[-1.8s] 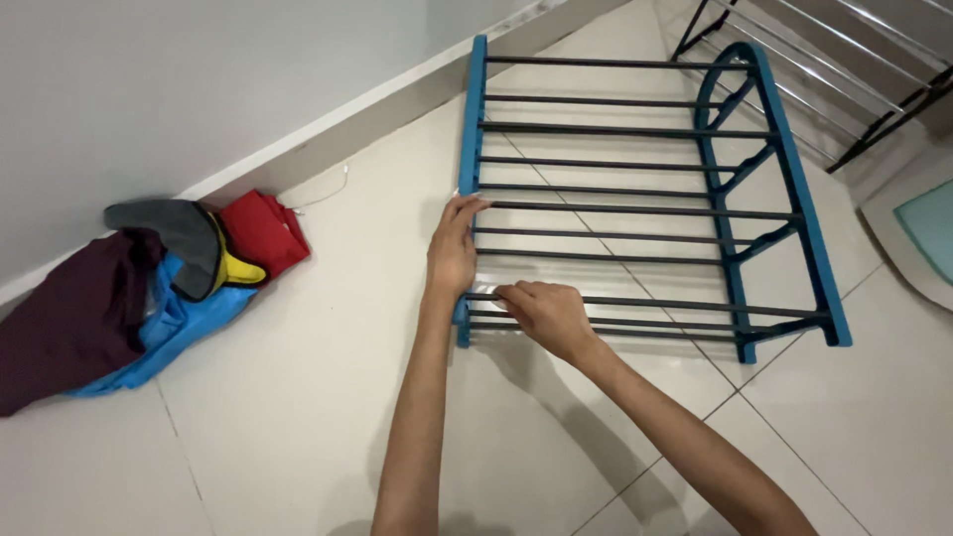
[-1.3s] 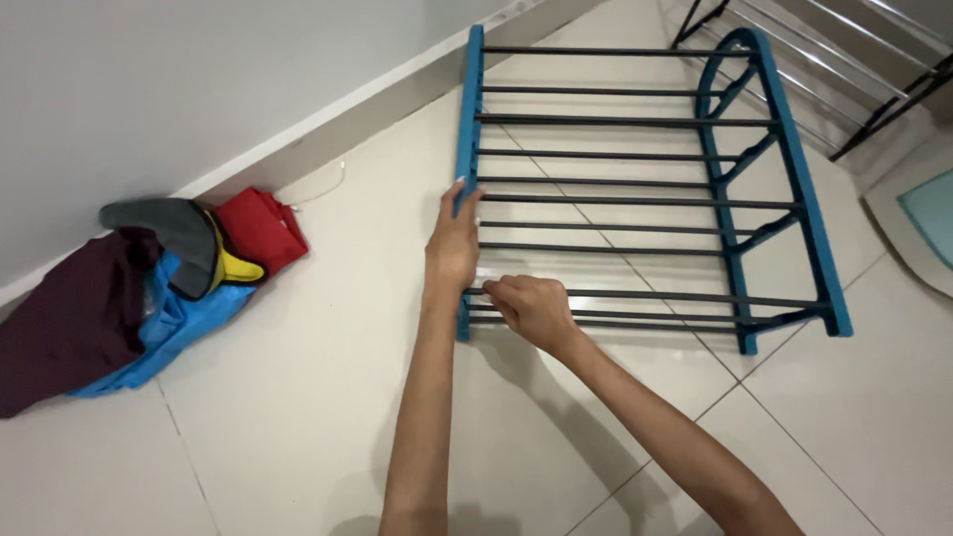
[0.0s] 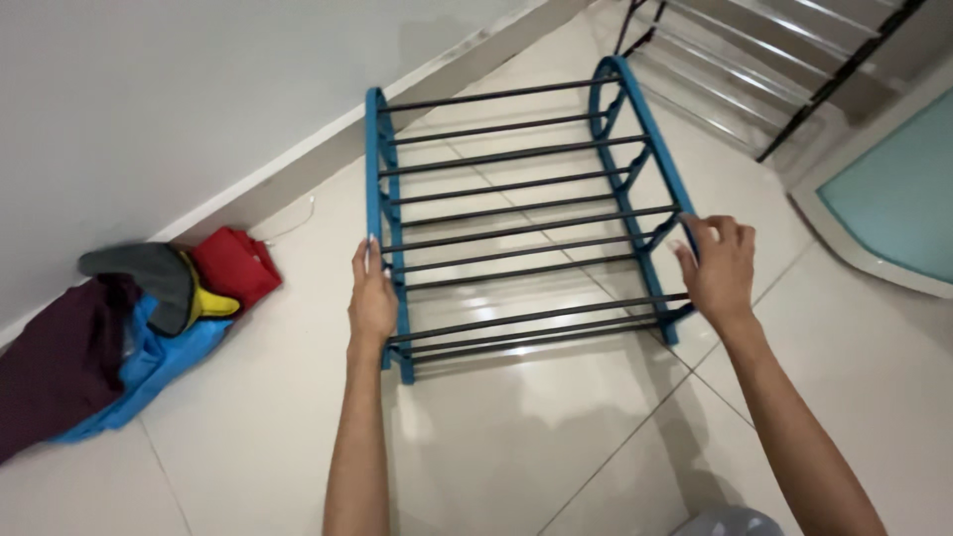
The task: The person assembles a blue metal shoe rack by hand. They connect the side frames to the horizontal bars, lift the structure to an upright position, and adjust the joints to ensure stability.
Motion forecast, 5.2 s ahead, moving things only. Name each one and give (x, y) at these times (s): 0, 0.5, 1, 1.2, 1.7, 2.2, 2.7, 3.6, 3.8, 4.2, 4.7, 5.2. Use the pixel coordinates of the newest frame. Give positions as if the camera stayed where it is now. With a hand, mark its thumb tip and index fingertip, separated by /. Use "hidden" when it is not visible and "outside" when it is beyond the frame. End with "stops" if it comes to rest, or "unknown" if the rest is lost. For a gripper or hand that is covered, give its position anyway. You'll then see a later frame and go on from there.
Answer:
blue shoe rack with dark bars: (518, 220) (507, 216) (512, 217) (513, 218) (510, 218) (515, 218) (513, 218) (503, 217) (495, 222) (492, 244) (496, 237) (489, 174)
left hand: (382, 274)/(372, 238) (589, 276)/(597, 268) (682, 295)/(675, 295) (674, 293)/(677, 294) (675, 296)/(679, 294) (678, 296)/(683, 295) (680, 294)/(686, 291) (408, 232)/(399, 252) (408, 243)/(390, 259) (360, 247)/(332, 213) (335, 233)/(327, 234) (302, 233)/(279, 213)
right hand: (673, 248)/(680, 223) (697, 248)/(690, 219) (698, 250)/(690, 222) (697, 250)/(691, 221) (698, 249)/(691, 222) (700, 248)/(692, 219) (696, 250)/(691, 221) (620, 192)/(651, 157) (624, 198)/(653, 173) (607, 192)/(636, 202) (639, 169)/(645, 190) (695, 137)/(691, 152)

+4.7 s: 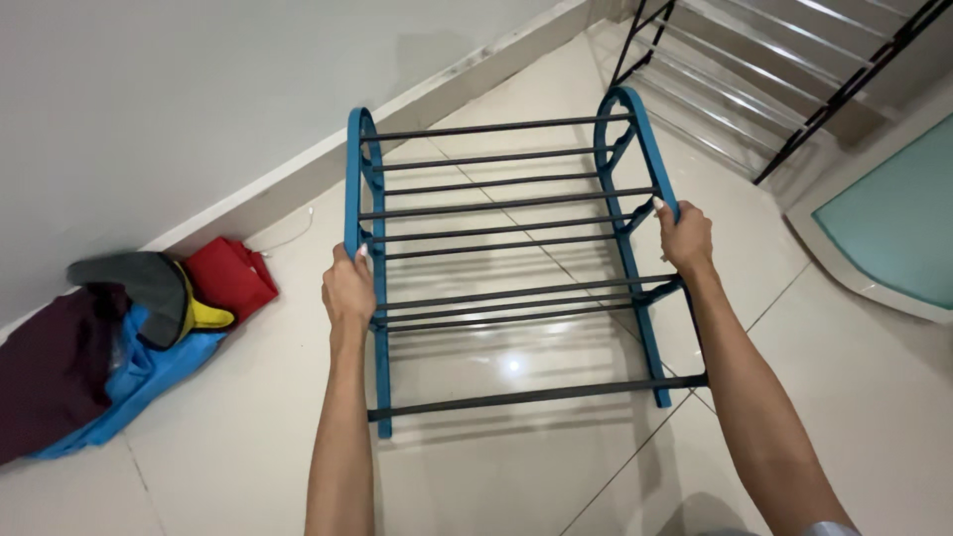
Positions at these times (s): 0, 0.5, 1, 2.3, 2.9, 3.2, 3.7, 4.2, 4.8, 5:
blue shoe rack with dark bars: (514, 261) (512, 201) (517, 222) (502, 295) (486, 293) (483, 263) (471, 259) (430, 287) (456, 264) (459, 260)
left hand: (360, 250)/(352, 250) (331, 249)/(311, 230) (407, 231)/(373, 184) (421, 253)/(396, 242) (362, 241)/(347, 204) (374, 223)/(345, 160) (407, 211)/(340, 154) (325, 167)/(305, 129) (492, 208)/(479, 223) (557, 226)/(560, 200)
right hand: (657, 200)/(662, 221) (713, 173)/(709, 187) (751, 233)/(734, 242) (568, 187)/(591, 189) (527, 251)/(571, 248) (583, 215)/(597, 178) outside (820, 120)/(880, 17) (865, 13)/(811, 65) (874, 23)/(803, 77)

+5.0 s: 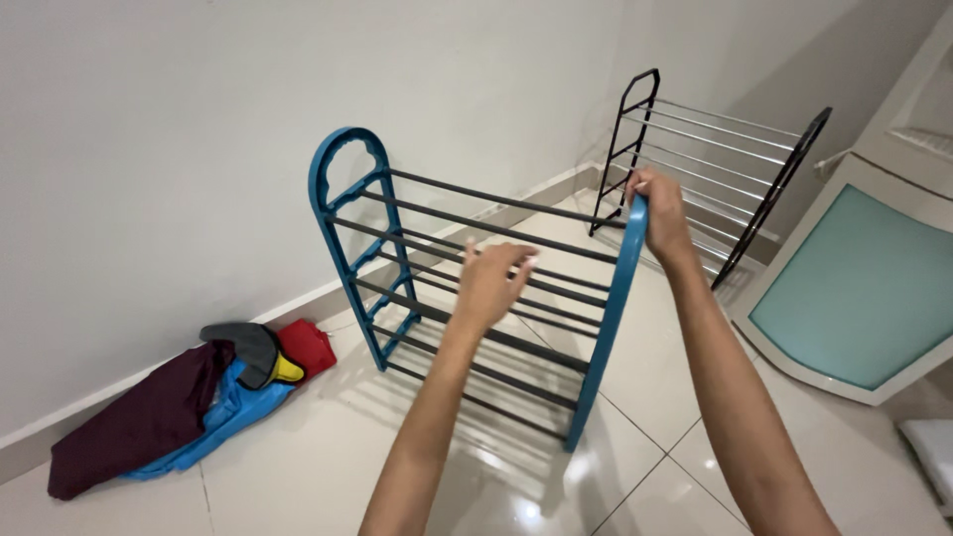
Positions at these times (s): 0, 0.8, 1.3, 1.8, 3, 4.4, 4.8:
blue shoe rack with dark bars: (484, 290) (506, 284) (507, 280) (490, 267) (510, 274) (516, 298) (510, 314)
left hand: (533, 263)/(535, 255) (606, 216)/(610, 241) (582, 228)/(578, 245) (472, 221)/(475, 219) (465, 224)/(451, 222) (471, 275)/(457, 290) (474, 283)/(455, 302)
right hand: (646, 181)/(635, 201) (632, 195)/(630, 211) (611, 216)/(608, 230) (517, 231)/(530, 247) (561, 254)/(564, 224) (548, 288)/(565, 281) (544, 303)/(546, 291)

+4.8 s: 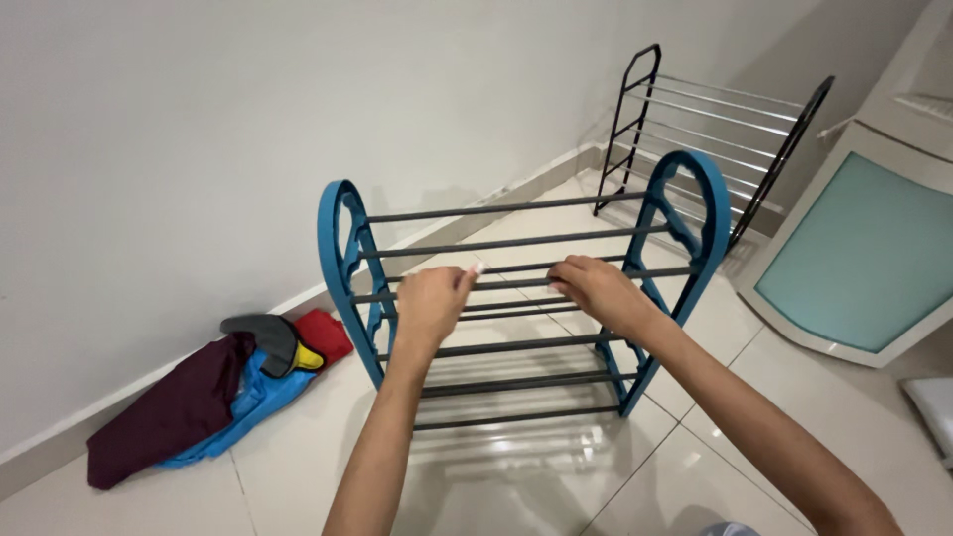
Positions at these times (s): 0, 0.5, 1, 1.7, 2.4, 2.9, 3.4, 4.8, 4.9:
left hand: (480, 271)/(461, 290) (546, 291)/(528, 289) (624, 284)/(624, 230) (672, 260)/(647, 222) (648, 234)/(644, 238) (661, 235)/(658, 232) (658, 234)/(657, 231) (705, 255)/(697, 264) (701, 256)/(693, 264)
right hand: (552, 289)/(554, 277) (623, 256)/(643, 238) (724, 185)/(711, 166) (728, 184)/(717, 164) (725, 185)/(720, 161) (725, 182)/(722, 162) (733, 179)/(723, 159) (738, 185)/(703, 201) (738, 184)/(703, 202)

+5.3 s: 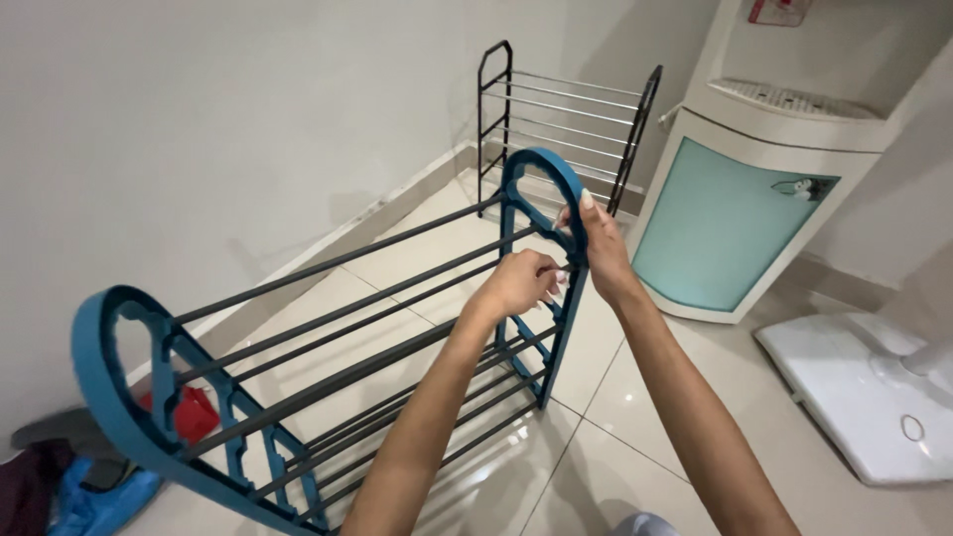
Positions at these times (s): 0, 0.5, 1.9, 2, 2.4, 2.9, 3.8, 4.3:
left hand: (559, 272)/(560, 280) (569, 273)/(553, 276) (552, 275)/(546, 274) (551, 274)/(546, 274) (552, 275)/(546, 275) (537, 286)/(543, 264) (432, 277)/(443, 269) (412, 299)/(407, 293)
right hand: (590, 197)/(564, 219) (595, 199)/(567, 221) (592, 209)/(563, 210) (593, 210)/(563, 213) (592, 212)/(561, 218) (592, 215)/(558, 218) (563, 215)/(570, 175) (457, 291)/(462, 245)

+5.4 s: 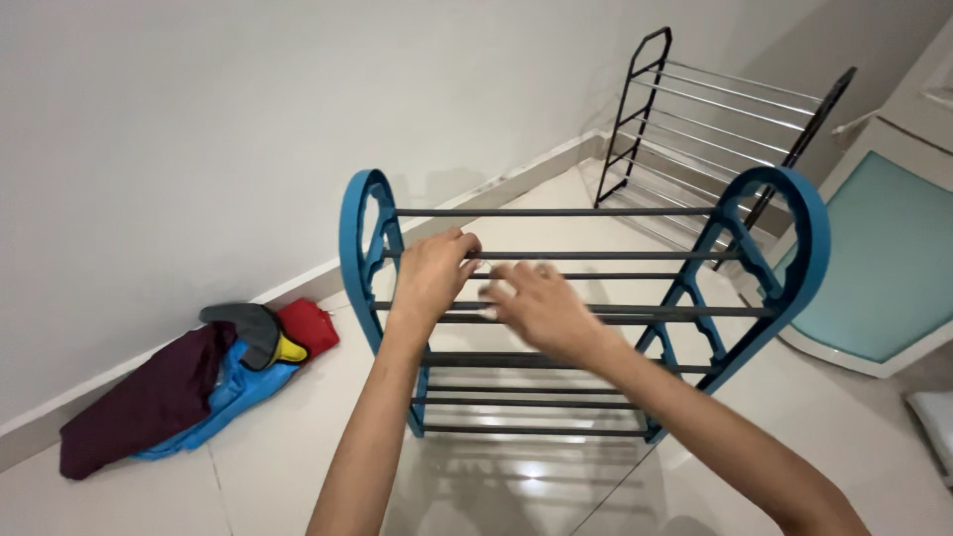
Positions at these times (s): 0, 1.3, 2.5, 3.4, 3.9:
blue shoe rack with dark bars: (558, 313) (532, 311) (542, 313) stops
left hand: (478, 262)/(473, 252) (330, 210)/(321, 172) (339, 215)/(323, 174) stops
right hand: (494, 315)/(486, 294) (386, 297)/(370, 282) (375, 299)/(378, 283) (377, 299)/(373, 282) (374, 301)/(371, 291)

